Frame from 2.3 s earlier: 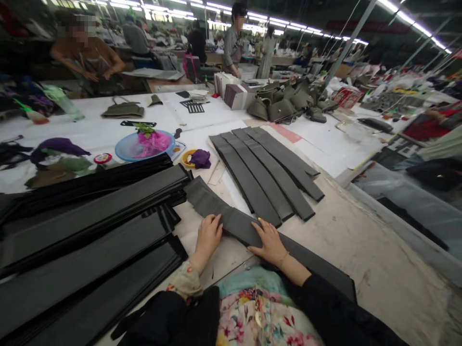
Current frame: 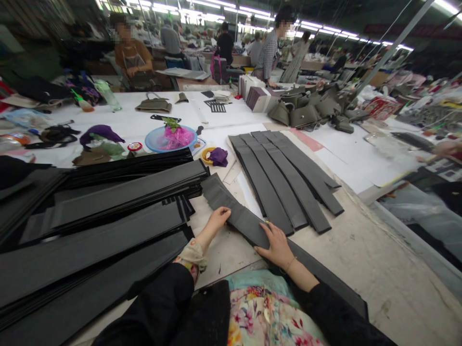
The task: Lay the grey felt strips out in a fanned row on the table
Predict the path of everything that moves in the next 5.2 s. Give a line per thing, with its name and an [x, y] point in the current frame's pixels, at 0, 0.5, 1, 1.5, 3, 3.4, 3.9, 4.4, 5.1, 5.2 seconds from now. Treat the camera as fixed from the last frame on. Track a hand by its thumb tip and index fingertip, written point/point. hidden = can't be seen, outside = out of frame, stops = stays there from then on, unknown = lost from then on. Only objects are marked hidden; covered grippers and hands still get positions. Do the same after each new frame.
left hand: [230, 212]/[232, 214] [234, 219]/[234, 223] [233, 219]/[233, 217] [234, 218]/[232, 216] [226, 212]/[223, 210] [224, 210]/[224, 213] [222, 210]/[219, 207] [222, 208]/[222, 210] [221, 205]/[219, 206] [222, 205]/[220, 207]
right hand: [258, 247]/[262, 225] [266, 253]/[267, 230] [265, 252]/[267, 230] [266, 253]/[268, 231] [263, 250]/[265, 228] [264, 251]/[266, 229] stops

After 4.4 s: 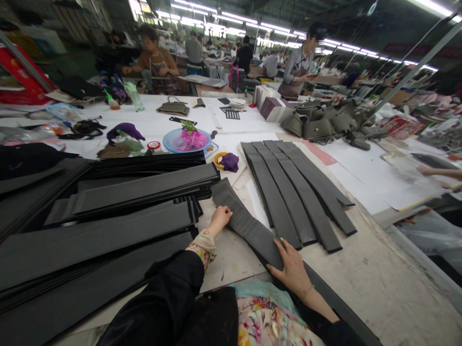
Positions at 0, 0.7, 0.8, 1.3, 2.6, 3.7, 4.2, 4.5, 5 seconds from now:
left hand: [231, 213]/[231, 215] [230, 210]/[228, 211] [230, 210]/[228, 211] [230, 212]/[229, 213] [230, 206]/[228, 209] [228, 211]/[223, 207] [225, 211]/[223, 213] [227, 210]/[224, 214] [222, 210]/[220, 208]
right hand: [272, 264]/[276, 242] [273, 264]/[277, 242] [273, 265]/[277, 242] [275, 267]/[278, 244] [274, 266]/[278, 244] [279, 271]/[282, 248] stops

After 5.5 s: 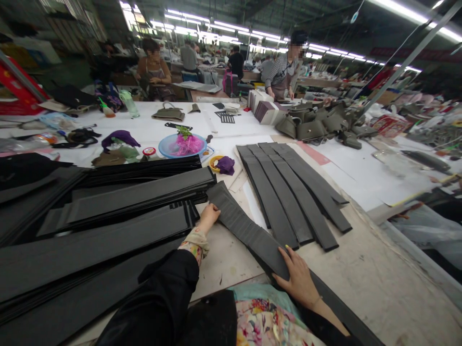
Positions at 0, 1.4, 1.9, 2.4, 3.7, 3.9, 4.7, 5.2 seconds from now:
stack of grey felt strips: [271, 254] [301, 272] [349, 242] [365, 170] [333, 186] [329, 188] stops
left hand: [219, 212]/[218, 211] [265, 246]/[262, 241] [312, 207]/[304, 205] [337, 151]/[332, 150] [295, 181]/[296, 176] [295, 181]/[295, 176] [294, 181]/[295, 176] [292, 204]/[294, 198]
right hand: [277, 272]/[280, 249] [314, 276]/[307, 271] [371, 255]/[360, 257] [375, 181]/[366, 187] unknown

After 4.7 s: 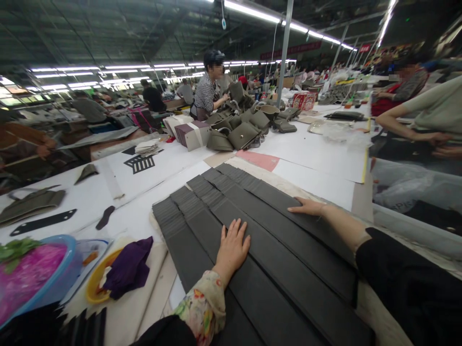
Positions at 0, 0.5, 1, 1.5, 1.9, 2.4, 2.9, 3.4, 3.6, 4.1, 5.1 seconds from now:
stack of grey felt strips: [302, 210] [300, 235] stops
left hand: [248, 238]/[247, 224] outside/[255, 330] unknown
right hand: [289, 209]/[293, 198] outside/[280, 332] outside outside outside unknown

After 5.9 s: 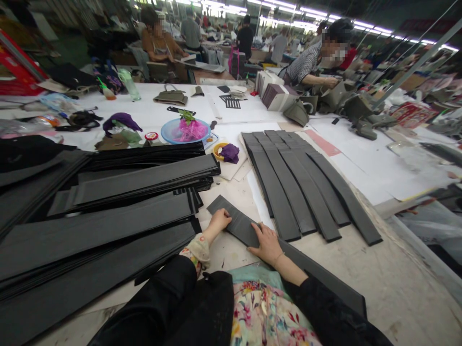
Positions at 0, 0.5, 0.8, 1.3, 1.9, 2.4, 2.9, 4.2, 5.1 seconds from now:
left hand: [230, 219]/[229, 217] [233, 220]/[231, 222] [233, 219]/[231, 222] [229, 216]/[227, 217] [231, 218]/[229, 221] [226, 216]/[224, 218] [225, 215]/[222, 214] [220, 205]/[217, 207] [221, 208]/[216, 206]

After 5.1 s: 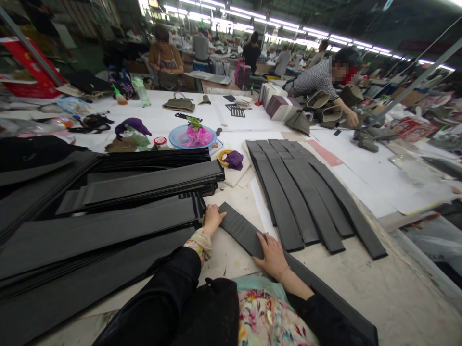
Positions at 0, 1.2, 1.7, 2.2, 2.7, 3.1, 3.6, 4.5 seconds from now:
stack of grey felt strips: [279, 260] [292, 259] [311, 253] [427, 181] [363, 181] [357, 178] [352, 176] [359, 171]
left hand: [225, 213]/[220, 212] [246, 243]/[241, 233] unknown
right hand: [257, 257]/[259, 234] [288, 257]/[283, 255] [337, 305]/[331, 302] [403, 215]/[390, 216] [353, 182]/[352, 187] [349, 180]/[348, 186] [341, 178]/[344, 183] [297, 234]/[294, 225]

